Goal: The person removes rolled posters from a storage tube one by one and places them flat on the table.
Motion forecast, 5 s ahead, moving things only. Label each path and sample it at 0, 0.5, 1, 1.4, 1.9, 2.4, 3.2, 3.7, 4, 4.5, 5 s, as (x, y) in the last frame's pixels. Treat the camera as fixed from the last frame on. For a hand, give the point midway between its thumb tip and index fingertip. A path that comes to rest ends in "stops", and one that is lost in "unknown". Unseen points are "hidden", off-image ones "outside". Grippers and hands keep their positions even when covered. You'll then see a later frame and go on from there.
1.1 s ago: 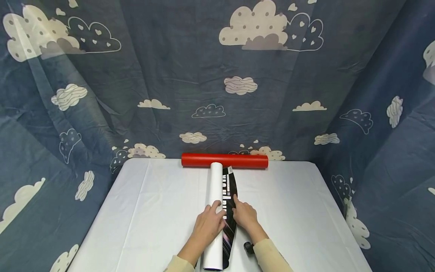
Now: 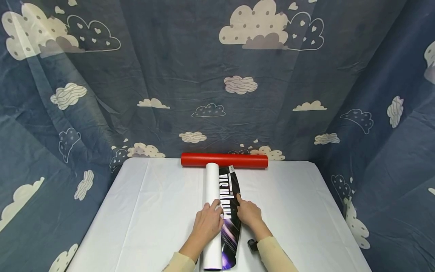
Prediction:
right hand: (244, 200) (246, 199) (247, 200) (249, 199) (251, 199) (252, 199) (253, 199) (254, 199) stops

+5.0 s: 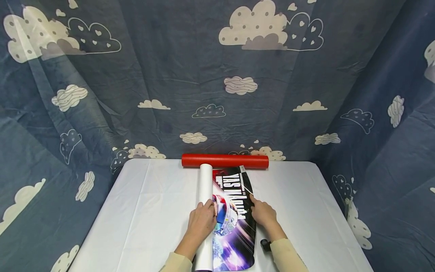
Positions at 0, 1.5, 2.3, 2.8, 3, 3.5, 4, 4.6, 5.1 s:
left hand: (220, 213) (215, 214) (214, 213) (212, 212) (213, 212) (211, 212) (211, 211) (206, 211) (204, 211)
right hand: (258, 200) (262, 200) (265, 200) (266, 199) (266, 200) (267, 199) (269, 199) stops

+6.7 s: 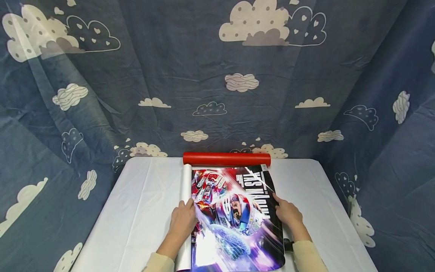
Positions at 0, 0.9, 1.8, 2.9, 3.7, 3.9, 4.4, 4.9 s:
left hand: (200, 212) (194, 211) (193, 211) (185, 214) (178, 210) (171, 207) (164, 202) (160, 201)
right hand: (282, 198) (287, 199) (290, 200) (294, 200) (298, 200) (299, 201) (294, 204) (295, 202)

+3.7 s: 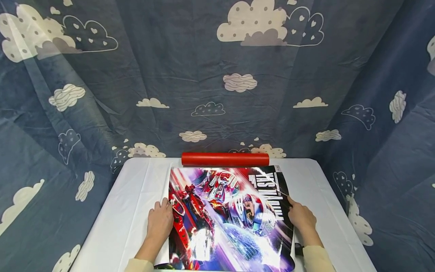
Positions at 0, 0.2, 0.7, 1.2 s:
left hand: (177, 211) (170, 207) (162, 202) (158, 202)

